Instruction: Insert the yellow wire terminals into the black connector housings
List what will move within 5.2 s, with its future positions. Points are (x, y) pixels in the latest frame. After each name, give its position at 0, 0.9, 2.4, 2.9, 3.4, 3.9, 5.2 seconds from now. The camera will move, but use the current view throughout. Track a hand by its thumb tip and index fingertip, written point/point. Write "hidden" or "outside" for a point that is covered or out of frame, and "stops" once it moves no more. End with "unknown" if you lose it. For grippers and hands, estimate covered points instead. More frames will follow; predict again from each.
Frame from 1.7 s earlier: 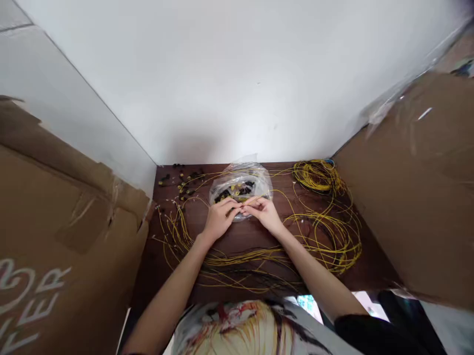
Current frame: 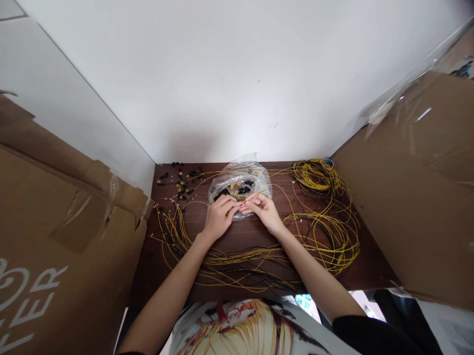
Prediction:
yellow wire with terminal: (250, 198) (249, 198) (253, 191) (261, 190) (252, 198) stops
black connector housing: (241, 201) (240, 200) (269, 186) hidden hidden hidden hidden
left hand: (238, 207)/(242, 207) (237, 206)/(241, 201) (197, 186)/(205, 197) (198, 187)/(202, 181) (238, 208)/(241, 196) (235, 206)/(239, 203) (238, 208)/(242, 205)
right hand: (246, 204)/(247, 202) (245, 204)/(246, 202) (274, 188)/(277, 185) (263, 193)/(264, 190) (249, 204)/(246, 202) stops

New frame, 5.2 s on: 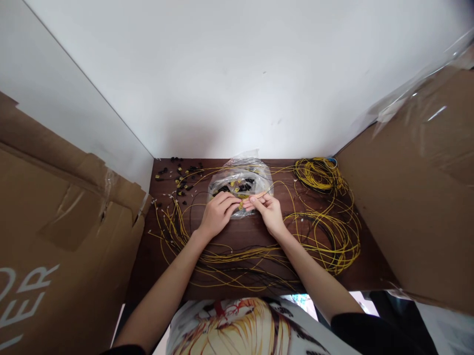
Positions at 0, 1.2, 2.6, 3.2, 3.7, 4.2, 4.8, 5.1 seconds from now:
right hand: (251, 199)/(250, 199) (255, 197)/(256, 193) (247, 201)/(250, 202) (249, 200)/(250, 201) (244, 204)/(245, 203) (244, 205)/(244, 204) (246, 204)/(246, 203) (247, 202)/(247, 199)

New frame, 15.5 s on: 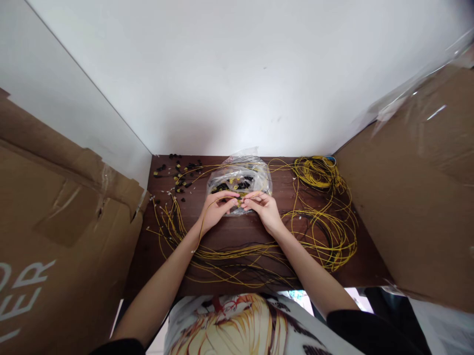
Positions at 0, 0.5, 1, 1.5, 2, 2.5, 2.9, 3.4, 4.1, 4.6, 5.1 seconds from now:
left hand: (238, 201)/(240, 197) (239, 202)/(240, 198) (240, 203)/(241, 198) (240, 203)/(240, 199) (239, 203)/(241, 198) (239, 203)/(240, 198) (240, 203)/(241, 199) (239, 204)/(240, 199) (239, 202)/(240, 198) (231, 192)/(235, 193) (230, 194)/(233, 196)
right hand: (246, 201)/(246, 198) (247, 200)/(248, 198) (250, 196)/(251, 195) (252, 194)/(254, 194) (251, 195)/(254, 194) (246, 200)/(246, 198) (251, 195)/(253, 194) (249, 198)/(250, 196) (247, 199)/(247, 196) (248, 198)/(248, 197) (253, 194)/(253, 191)

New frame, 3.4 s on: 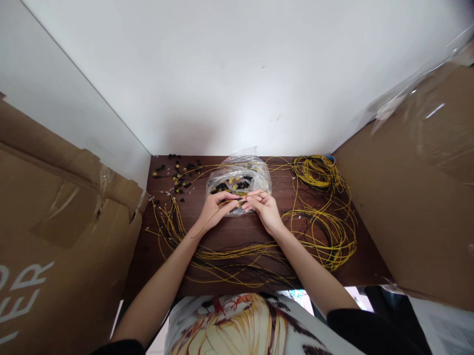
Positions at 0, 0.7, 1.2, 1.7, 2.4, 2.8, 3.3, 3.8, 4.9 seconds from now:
left hand: (239, 204)/(240, 199) (239, 202)/(239, 198) (230, 192)/(234, 193) (230, 194)/(233, 196) (238, 202)/(239, 198) stops
right hand: (248, 198)/(249, 196) (246, 199)/(246, 196) (247, 198)/(247, 197) (252, 194)/(252, 191) (251, 195)/(248, 194) (252, 195)/(250, 193) (251, 195)/(252, 196) (258, 190)/(256, 189) (252, 195)/(251, 192)

